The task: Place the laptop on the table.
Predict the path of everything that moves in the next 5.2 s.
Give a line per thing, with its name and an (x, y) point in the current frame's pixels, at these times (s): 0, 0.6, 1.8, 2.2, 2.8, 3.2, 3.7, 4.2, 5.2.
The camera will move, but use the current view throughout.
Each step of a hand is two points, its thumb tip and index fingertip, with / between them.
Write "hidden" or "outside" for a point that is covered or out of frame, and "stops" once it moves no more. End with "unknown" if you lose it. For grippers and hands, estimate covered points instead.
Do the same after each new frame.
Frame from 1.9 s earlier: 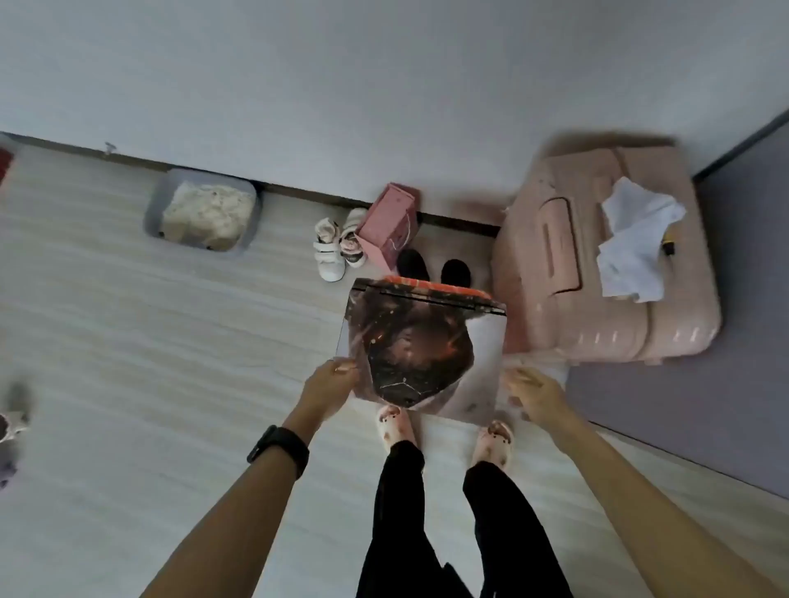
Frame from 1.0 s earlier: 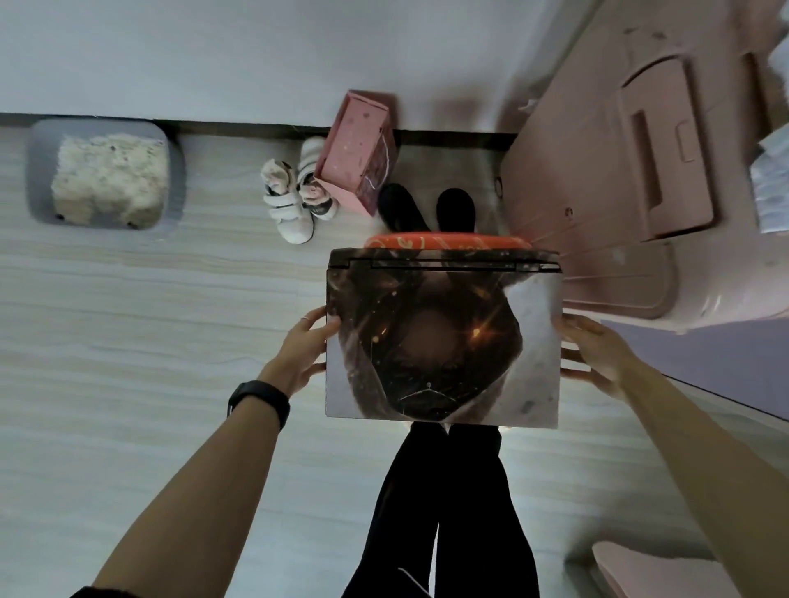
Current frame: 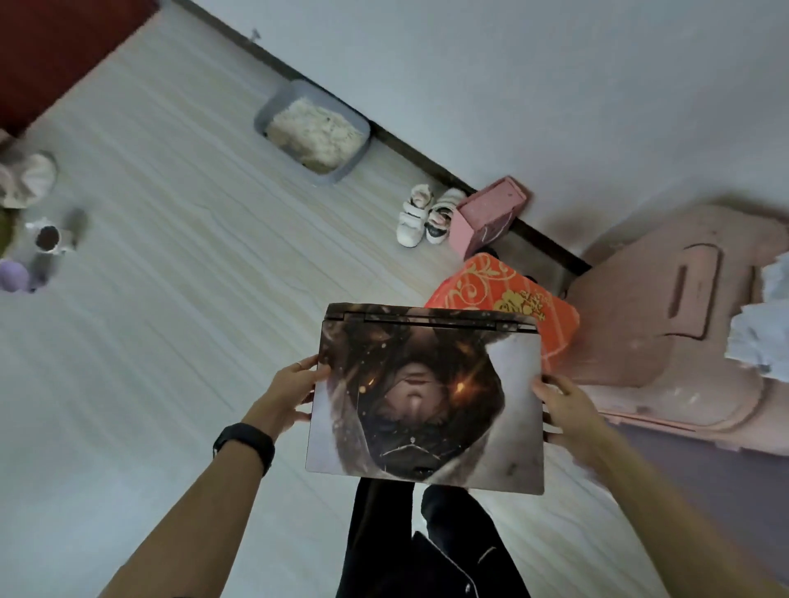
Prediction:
laptop with printed face skin: (428, 397) outside outside outside outside outside outside outside outside
left hand: (334, 369)/(327, 361) outside outside outside outside outside outside outside outside
right hand: (532, 377)/(528, 376) outside outside outside outside outside outside outside outside

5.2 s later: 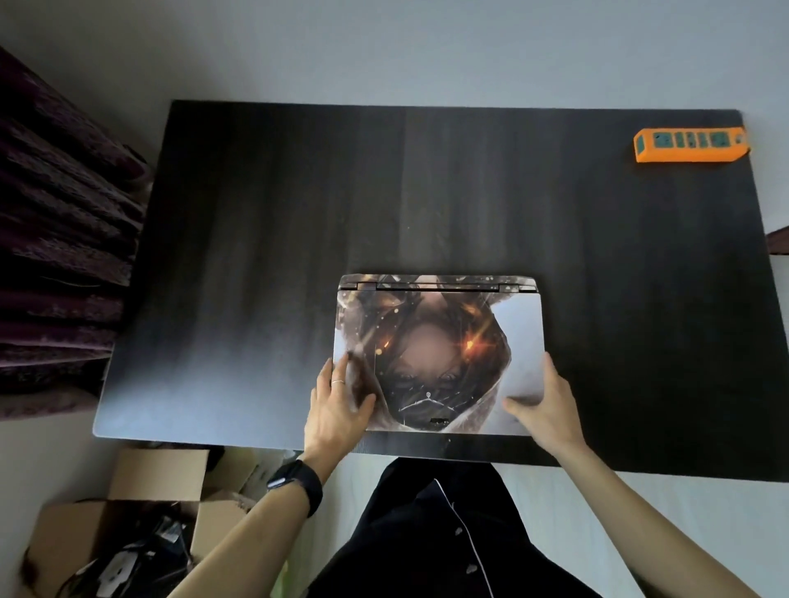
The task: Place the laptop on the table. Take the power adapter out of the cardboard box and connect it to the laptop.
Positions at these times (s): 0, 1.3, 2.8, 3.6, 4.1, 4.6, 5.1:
laptop with printed face skin: (439, 354) (443, 270) (419, 316) stops
black power adapter with cables: (160, 549) (160, 549) (160, 549) (160, 549) (160, 549) (160, 549) (128, 552)
left hand: (373, 397)/(343, 355) (376, 344)/(356, 282) (318, 505)/(308, 481) outside outside outside outside
right hand: (498, 402)/(540, 356) (493, 347)/(533, 290) (384, 498)/(369, 469) outside outside (158, 575)/(180, 531) outside

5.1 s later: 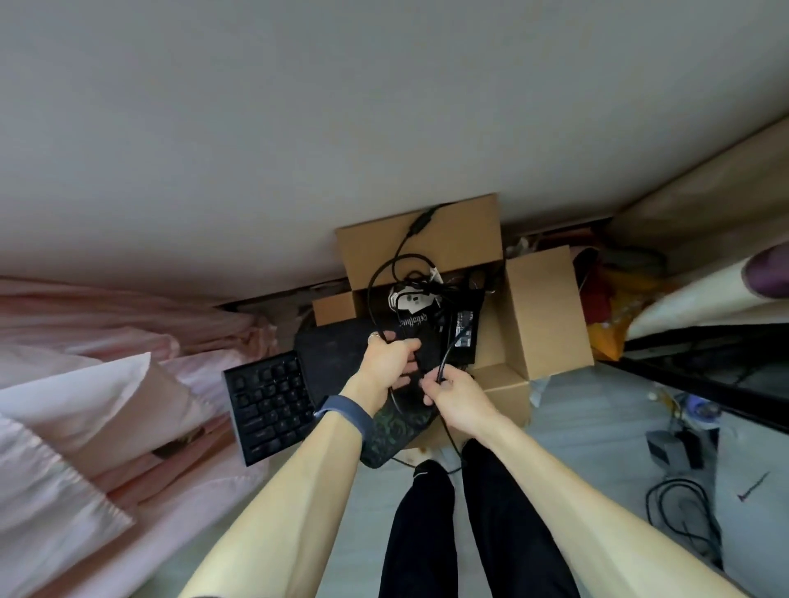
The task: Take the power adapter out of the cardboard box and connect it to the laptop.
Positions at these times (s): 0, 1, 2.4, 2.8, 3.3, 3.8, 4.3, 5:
black power adapter with cables: (461, 327) (531, 402) hidden hidden hidden hidden hidden hidden
left hand: (416, 345)/(401, 339) (611, 456)/(581, 502) unknown
right hand: (425, 379)/(423, 388) (587, 568)/(570, 567) unknown

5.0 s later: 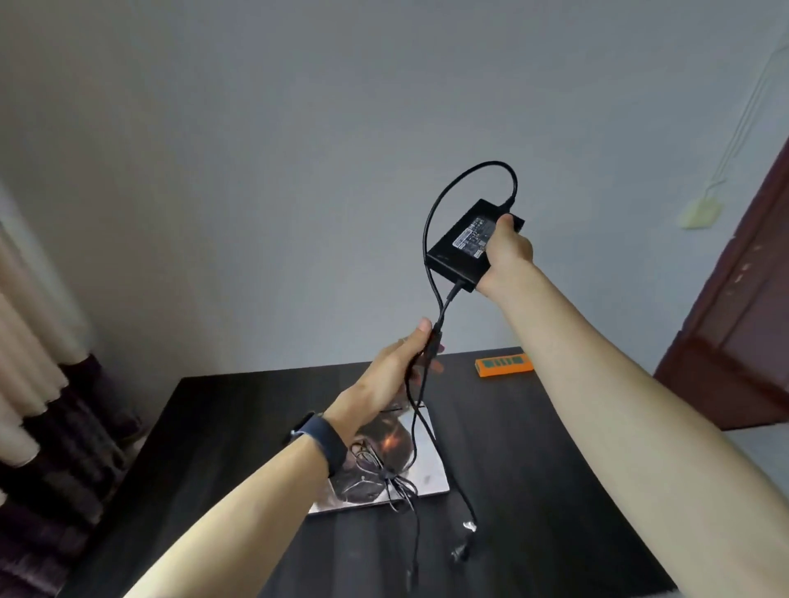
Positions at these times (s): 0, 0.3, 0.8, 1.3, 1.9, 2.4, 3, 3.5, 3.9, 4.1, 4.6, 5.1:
laptop with printed face skin: (382, 456) (382, 456) (382, 456) (382, 456) (382, 456) (382, 456) (382, 456) (382, 456) (382, 456) (382, 456) (367, 458) (367, 440)
black power adapter with cables: (473, 244) (488, 239) (484, 271) (442, 335) (409, 371) (410, 371) (410, 371) (408, 373) (413, 380) (414, 380) (414, 381) (408, 370)
left hand: (433, 324)/(442, 357) (389, 341)/(403, 323) (354, 286)/(356, 289) (337, 326)/(334, 327) (351, 381)/(348, 385) (358, 394)/(357, 379) (333, 425)/(324, 427) (345, 419)/(343, 414) (377, 382)/(371, 379) (370, 373)/(369, 371) (379, 419)/(362, 407) (377, 407)/(365, 398)
right hand: (497, 217)/(477, 233) (514, 222)/(494, 231) (498, 264)/(494, 275) (452, 338)/(453, 348) (423, 375)/(449, 378) (420, 375)/(442, 370) (391, 438)/(396, 425) (368, 427)/(367, 425) (386, 404)/(379, 399) (395, 390)/(387, 388) (391, 392)/(388, 390) (384, 370)/(381, 370)

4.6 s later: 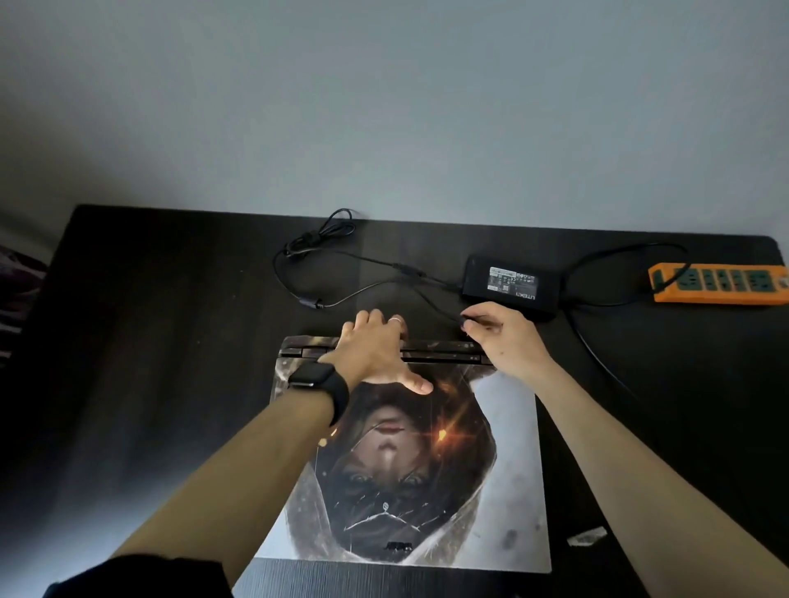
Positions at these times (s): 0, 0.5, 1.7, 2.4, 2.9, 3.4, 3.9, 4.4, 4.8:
laptop with printed face skin: (401, 450) (403, 464) (409, 494) (423, 459) (416, 450) stops
left hand: (434, 390)/(402, 335) (437, 406)/(409, 355) (444, 438)/(418, 367) (450, 391)/(428, 352) (447, 382)/(420, 351) (447, 428)/(430, 375) (487, 545)/(464, 471) (676, 554)/(634, 503) (755, 461)/(711, 433)
right hand: (465, 323)/(460, 314) (466, 311)/(459, 304) (459, 364)/(445, 353) (480, 413)/(537, 353) (491, 454)/(552, 412) (523, 454)/(547, 405) outside (731, 551)/(725, 542) (788, 536)/(788, 536)

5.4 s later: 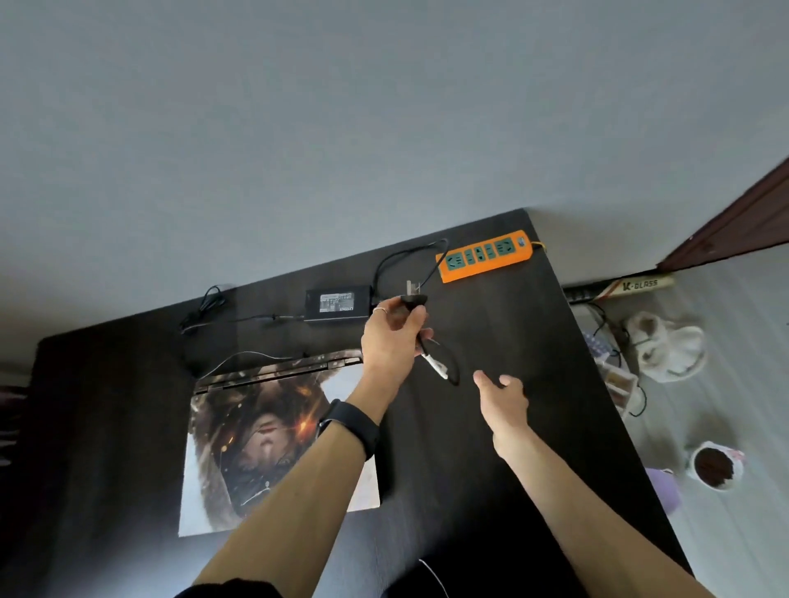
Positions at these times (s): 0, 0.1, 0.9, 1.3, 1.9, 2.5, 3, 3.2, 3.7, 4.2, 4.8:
black power adapter with cables: (338, 303) (335, 302) (310, 314) (314, 319) (310, 321) (384, 299) (377, 298) (377, 300) (389, 318) (394, 324) (393, 325)
orange power strip: (485, 255) (485, 255) (485, 255) (485, 255) (502, 267) stops
left hand: (419, 309)/(411, 302) (414, 283)/(404, 272) (414, 265)/(417, 253) (413, 273)/(418, 261) (407, 260)/(406, 249) (457, 256)/(461, 248) (455, 258)/(458, 248) (460, 257)/(462, 247) (475, 257)/(474, 253) (480, 258)/(478, 250) (482, 261)/(481, 253)
right hand: (477, 375)/(493, 378) (452, 364)/(456, 369) (430, 260)/(419, 289) (453, 272)/(459, 269) (478, 286)/(496, 258) (480, 278)/(508, 248) stops

